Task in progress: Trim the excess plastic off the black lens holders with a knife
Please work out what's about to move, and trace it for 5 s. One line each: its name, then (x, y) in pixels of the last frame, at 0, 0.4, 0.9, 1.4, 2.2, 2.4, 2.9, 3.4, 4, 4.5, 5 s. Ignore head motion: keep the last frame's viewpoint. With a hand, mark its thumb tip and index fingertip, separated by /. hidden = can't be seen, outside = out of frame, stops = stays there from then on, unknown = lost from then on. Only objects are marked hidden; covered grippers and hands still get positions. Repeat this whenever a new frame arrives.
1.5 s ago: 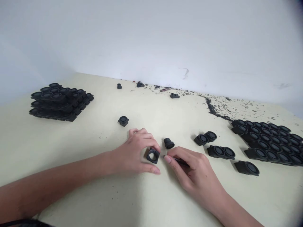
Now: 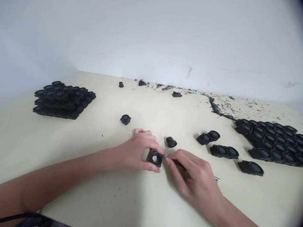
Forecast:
black square lens holder: (156, 159) (156, 159) (156, 159) (154, 153) (154, 158) (154, 158) (154, 157) (154, 151) (153, 143) (158, 148) (159, 150)
black round lens barrel: (171, 143) (171, 143) (171, 143) (171, 143) (171, 143) (171, 143) (171, 143) (171, 143) (170, 143) (167, 151) (168, 152)
slim metal utility knife: (184, 166) (181, 169) (184, 165) (186, 165) (182, 166) (179, 169) (192, 158) (186, 145) (191, 156) (190, 167) (191, 168)
left hand: (162, 177)/(162, 159) (162, 177)/(162, 159) (162, 176)/(162, 158) (156, 174)/(164, 150) (163, 175)/(158, 157) (163, 175)/(158, 158) (163, 173)/(159, 156) (156, 163)/(160, 149) (155, 148)/(160, 142) (162, 158)/(168, 144) (162, 160)/(172, 143)
right hand: (170, 164)/(168, 166) (170, 165)/(168, 167) (172, 160)/(171, 162) (173, 159)/(171, 161) (169, 162)/(167, 164) (169, 163)/(167, 165) (177, 153)/(179, 151) (168, 148)/(176, 139) (175, 152)/(175, 140) (173, 158)/(169, 148) (174, 159)/(171, 148)

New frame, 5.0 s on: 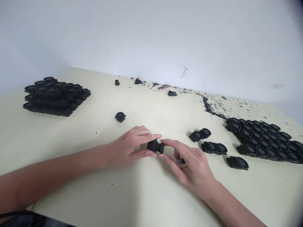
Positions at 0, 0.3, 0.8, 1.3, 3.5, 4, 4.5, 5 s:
black square lens holder: (152, 146) (152, 146) (154, 146) (158, 141) (148, 124) (149, 125) (148, 125) (152, 131)
black round lens barrel: (160, 148) (160, 149) (162, 148) (165, 145) (154, 125) (154, 126) (154, 126) (156, 132)
slim metal utility knife: (182, 162) (181, 162) (182, 161) (185, 159) (180, 154) stops
left hand: (155, 156)/(165, 139) (155, 155)/(165, 139) (153, 155)/(165, 135) (151, 146)/(159, 141) (151, 128)/(146, 120) (151, 130)/(147, 121) (151, 128)/(150, 120) (153, 130)/(157, 128)
right hand: (166, 155)/(163, 144) (166, 156)/(163, 144) (166, 153)/(165, 145) (172, 150)/(168, 141) unknown

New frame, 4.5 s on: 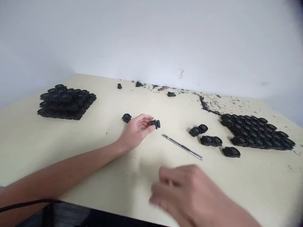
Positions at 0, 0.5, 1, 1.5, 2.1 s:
black square lens holder: (153, 124) (157, 128) (161, 133) (164, 138) (161, 141)
black round lens barrel: (158, 124) (161, 129) (165, 134) (168, 139) (166, 142)
left hand: (157, 126)/(154, 120) (159, 128)/(161, 126) (160, 131)/(164, 129) (164, 139)/(166, 132) (162, 147)/(166, 136)
right hand: (155, 194)/(164, 201) (162, 142)/(161, 129) (166, 143)/(167, 143) (169, 138)/(173, 147) (163, 144)/(170, 145)

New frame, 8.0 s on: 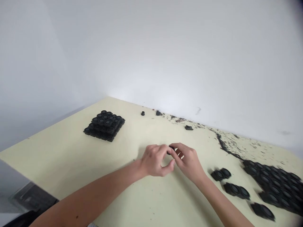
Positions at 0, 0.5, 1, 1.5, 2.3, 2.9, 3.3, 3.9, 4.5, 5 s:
black square lens holder: (170, 151) (192, 180) (200, 187) (195, 181) (192, 179) (191, 180) (187, 179) (188, 180) (184, 178) (176, 156)
black round lens barrel: (173, 149) (188, 177) (194, 185) (190, 178) (190, 176) (190, 178) (188, 181) (189, 180) (192, 183) (183, 184)
left hand: (173, 163)/(170, 155) (188, 184)/(189, 177) (201, 193)/(194, 190) (192, 175)/(187, 185) (190, 172)/(183, 184) (188, 171)/(181, 185) (187, 168)/(178, 180) (187, 168)/(177, 182) (184, 167)/(174, 179) (172, 147)/(174, 161)
right hand: (171, 151)/(170, 150) (194, 173)/(196, 184) (200, 178)/(202, 195) (199, 182)/(196, 182) (197, 183)/(194, 182) (195, 182)/(192, 183) (196, 186)/(189, 177) (190, 186)/(189, 181) (202, 188)/(195, 182) (187, 191)/(184, 182)

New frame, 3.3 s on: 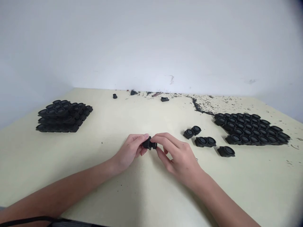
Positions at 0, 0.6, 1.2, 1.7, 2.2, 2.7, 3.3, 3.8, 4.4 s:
slim metal utility knife: (193, 159) (193, 159) (193, 159) (193, 159) (193, 159) (165, 147) (175, 143) (170, 143) (174, 145)
black square lens holder: (147, 143) (148, 144) (145, 143) (137, 125) (141, 128) (144, 135) (133, 125) (129, 122) (121, 119)
left hand: (149, 133)/(143, 148) (150, 133)/(143, 150) (149, 133)/(140, 148) (135, 118)/(140, 131) (139, 127)/(144, 128) (149, 142)/(145, 132) (132, 121)/(142, 128) (127, 118)/(137, 123) (120, 116)/(128, 120)
right hand: (161, 148)/(151, 141) (152, 149)/(156, 146) (165, 147)/(155, 143) (155, 155)/(152, 148) (157, 152)/(154, 141) (168, 146)/(170, 148) (167, 136)/(170, 139) (165, 140)/(167, 140) (86, 220)/(111, 161)

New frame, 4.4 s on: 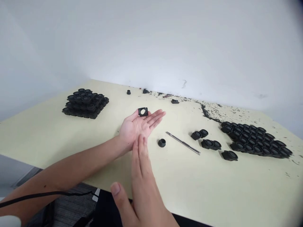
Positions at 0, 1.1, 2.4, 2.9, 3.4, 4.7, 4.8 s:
black square lens holder: (143, 112) (142, 107) (141, 105) (136, 102) (138, 103) (152, 121) (153, 124)
black round lens barrel: (162, 143) (162, 143) (145, 138) (132, 191) (141, 132) (168, 140) (169, 132)
left hand: (141, 109)/(151, 113) (143, 102)/(144, 111) (145, 103)/(143, 107) (140, 99)/(139, 105) (141, 100)/(141, 105) (156, 125)/(153, 121) (156, 128)/(154, 123)
right hand: (115, 184)/(138, 143) (164, 164)/(165, 147) (145, 141)/(141, 139) (133, 190)/(129, 185) (139, 135)/(138, 133) (170, 136)/(166, 136) (169, 131)/(168, 130)

